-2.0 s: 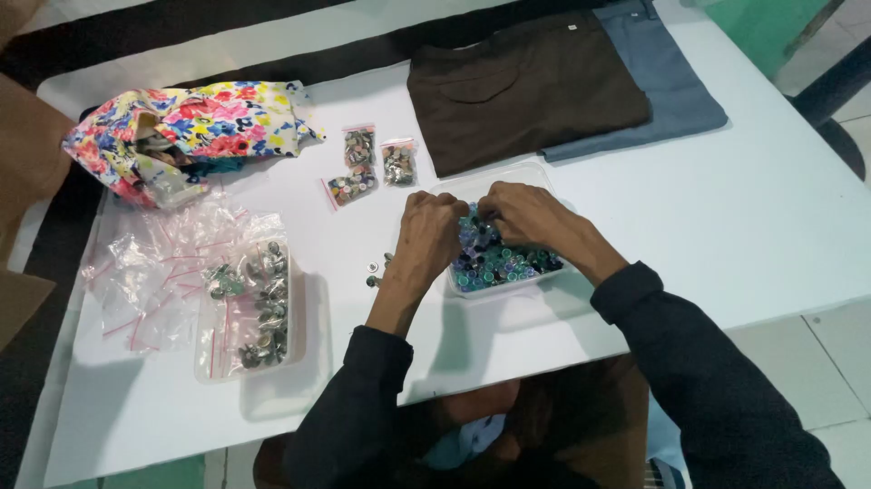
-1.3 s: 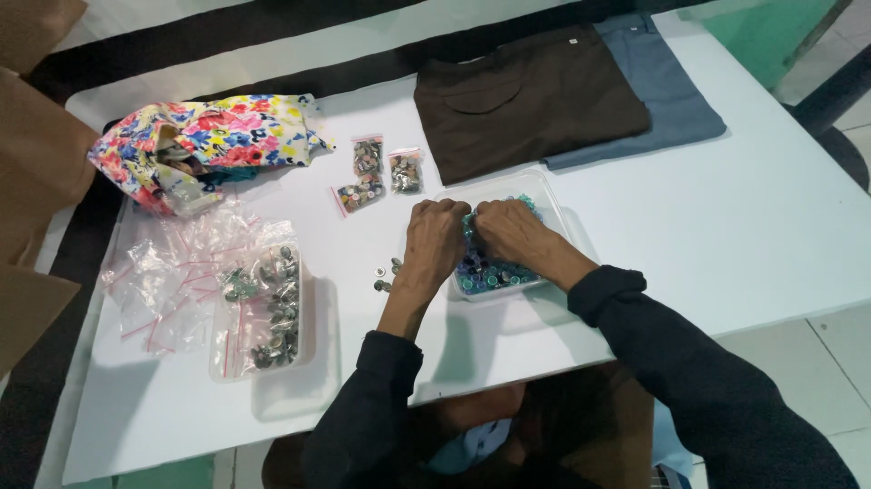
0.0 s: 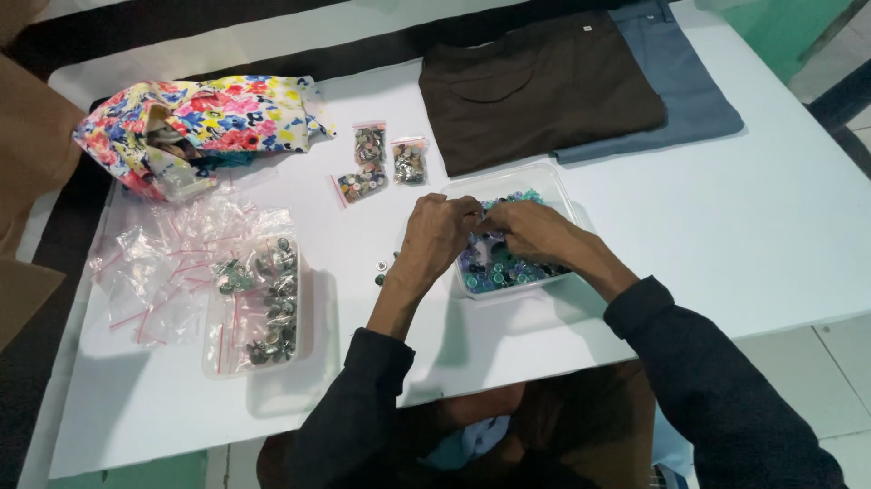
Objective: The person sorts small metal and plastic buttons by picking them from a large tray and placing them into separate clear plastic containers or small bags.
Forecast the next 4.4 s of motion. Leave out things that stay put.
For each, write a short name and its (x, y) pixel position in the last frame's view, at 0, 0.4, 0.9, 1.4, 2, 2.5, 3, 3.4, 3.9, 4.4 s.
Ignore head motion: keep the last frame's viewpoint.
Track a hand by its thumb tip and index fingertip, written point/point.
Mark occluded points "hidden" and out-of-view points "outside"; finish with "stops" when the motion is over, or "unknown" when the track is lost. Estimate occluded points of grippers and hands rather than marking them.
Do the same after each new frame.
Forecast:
small dark button: hidden hidden (478, 206) (445, 217) (383, 284) (387, 283) hidden hidden hidden hidden
left hand: (472, 219)/(479, 215) (474, 211)/(477, 202) (473, 206)/(480, 196) (442, 226)/(443, 214) (386, 294)/(380, 290) (386, 294)/(368, 274) (392, 292)/(374, 271) (392, 292)/(374, 271) (386, 289)/(366, 270) (496, 275)/(504, 256)
right hand: (503, 235)/(485, 229) (493, 242)/(492, 234) (492, 217)/(481, 213) (452, 228)/(444, 204) (405, 288)/(396, 281) (406, 289)/(403, 255) (403, 285)/(394, 256) (401, 287)/(393, 259) (396, 292)/(389, 258) (531, 253)/(517, 251)

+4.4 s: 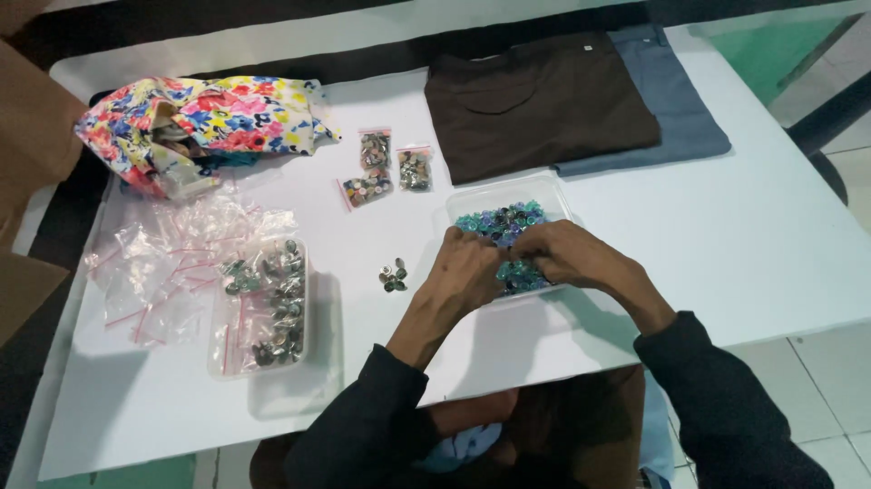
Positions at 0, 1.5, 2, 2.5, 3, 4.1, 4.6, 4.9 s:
left hand: (497, 281)/(505, 263) (480, 256)/(489, 238) (478, 255)/(481, 254) (482, 260)/(483, 258) (473, 252)/(477, 236) (486, 240)/(487, 218) (480, 240)/(487, 237) (477, 234)/(483, 230)
right hand: (533, 261)/(520, 259) (506, 230)/(502, 227) (510, 212)/(503, 212) (531, 257)/(521, 250) (521, 227)/(504, 228) (503, 228)/(493, 219) (505, 224)/(497, 225) (500, 237)/(494, 233)

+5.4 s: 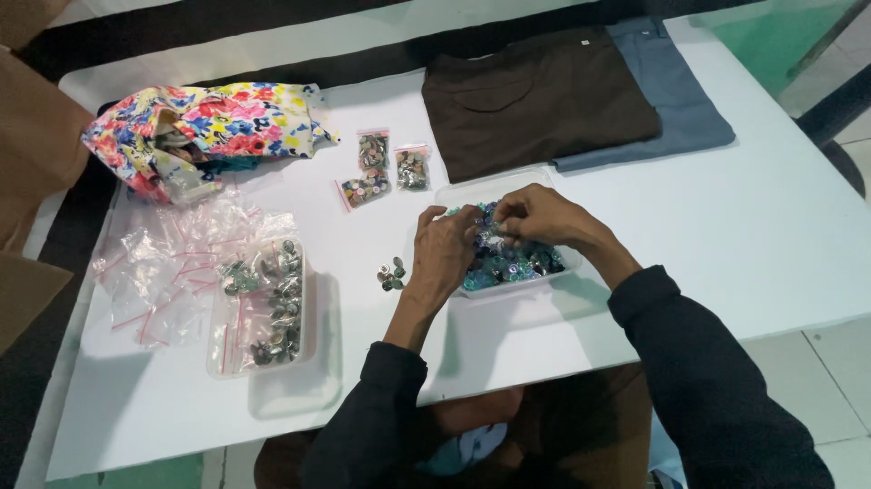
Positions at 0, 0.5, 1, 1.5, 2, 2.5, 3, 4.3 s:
round pale green button: hidden hidden hidden hidden (488, 225) (490, 224) (489, 239) (390, 300)
left hand: (472, 230)/(480, 219) (471, 227)/(481, 220) (470, 228)/(480, 219) (468, 227)/(478, 220) (474, 224)/(482, 214) (480, 229)/(488, 219) (481, 240)/(489, 229) (383, 309)/(381, 307)
right hand: (505, 227)/(494, 227) (508, 220)/(499, 227) (496, 224)/(500, 225) (491, 229)/(489, 230) (489, 225)/(484, 222) (490, 219)/(487, 217) (488, 237)/(484, 225) (402, 306)/(401, 299)

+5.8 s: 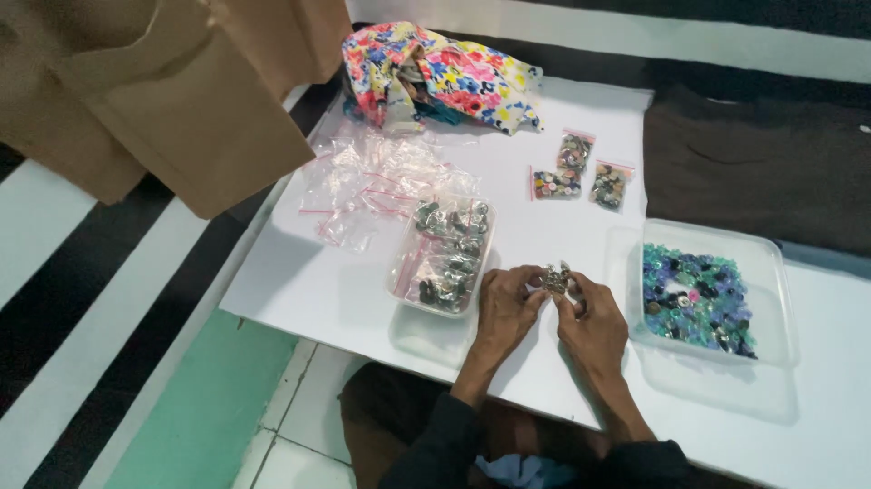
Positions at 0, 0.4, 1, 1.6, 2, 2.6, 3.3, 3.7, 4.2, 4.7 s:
small clear zip bag: hidden hidden hidden (360, 183) (356, 169) (426, 176) (575, 254) (571, 272) (571, 282) (574, 295)
left hand: (550, 295)/(545, 275) (535, 298)/(539, 284) (366, 208)/(367, 177) (356, 172)/(354, 172) (350, 141)/(349, 139) (398, 145)/(397, 148) (547, 244)/(544, 245) (564, 275)/(523, 250) (589, 284)/(580, 277) (568, 287)/(566, 286)
right hand: (560, 297)/(573, 274) (564, 294)/(565, 280) (397, 201)/(399, 193) (370, 195)/(374, 185) (362, 166)/(363, 161) (431, 150)/(435, 140) (605, 256)/(596, 254) (609, 275)/(605, 275) (597, 296)/(580, 285) (593, 302)/(586, 295)

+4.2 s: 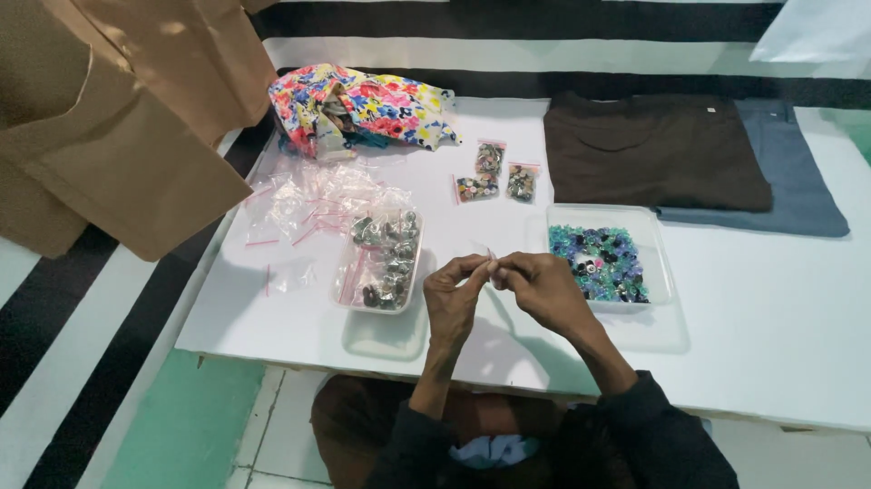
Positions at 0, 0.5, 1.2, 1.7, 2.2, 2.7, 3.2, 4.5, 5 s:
small clear zip bag: (483, 264) (488, 275) (504, 291) (489, 309) (471, 296) (453, 280) (459, 272) (451, 271) (460, 272)
left hand: (497, 263)/(490, 259) (480, 268)/(480, 268) (500, 302)/(508, 283) (480, 302)/(472, 305) (465, 284)/(470, 285) (443, 268)/(445, 260) (453, 259)/(455, 252) (442, 262)/(444, 254) (457, 263)/(456, 255)
right hand: (505, 271)/(491, 265) (506, 278)/(498, 273) (519, 297)/(515, 301) (502, 308)/(495, 309) (489, 286)/(477, 278) (502, 276)/(484, 247) (503, 267)/(496, 262) (494, 279)/(490, 272) (487, 255)/(484, 248)

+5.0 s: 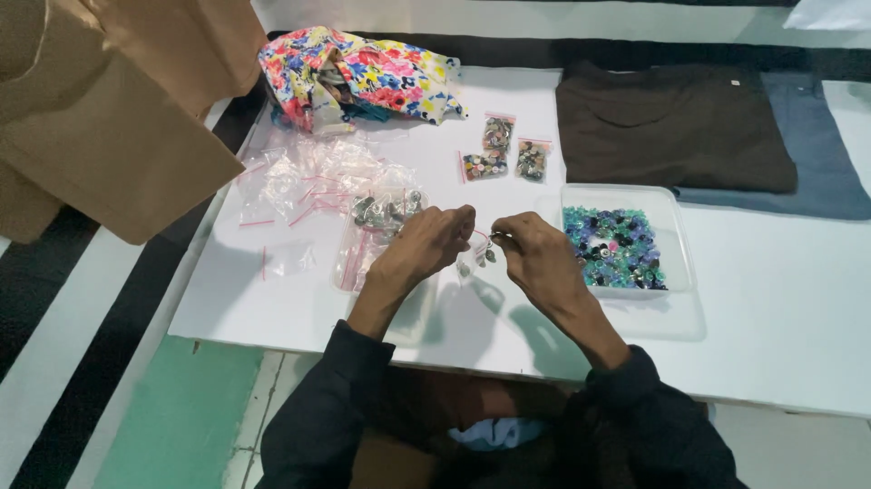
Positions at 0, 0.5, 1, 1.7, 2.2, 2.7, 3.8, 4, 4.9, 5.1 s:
small clear zip bag: (468, 255) (469, 259) (464, 249) (456, 251) (463, 255) (448, 249) (455, 247) (455, 249) (473, 249) (467, 252)
bunch of gray-green buttons: (486, 255) (486, 255) (486, 255) (486, 255) (458, 267) (441, 262) (450, 259) (449, 263) (470, 259) (465, 264)
left hand: (465, 246)/(465, 237) (464, 244)/(463, 238) (454, 239)/(456, 233) (449, 242)/(450, 231) (453, 241)/(456, 232) (439, 238)/(444, 228) (443, 237)/(449, 229) (445, 239)/(448, 230) (467, 243)/(464, 225) (478, 247)/(462, 192)
right hand: (498, 238)/(495, 230) (492, 238)/(482, 231) (498, 228)/(486, 214) (502, 250)/(496, 245) (478, 232)/(470, 220) (482, 253)/(473, 245) (505, 257)/(499, 255) (507, 254)/(501, 251) (481, 243)/(482, 222) (484, 249)/(477, 226)

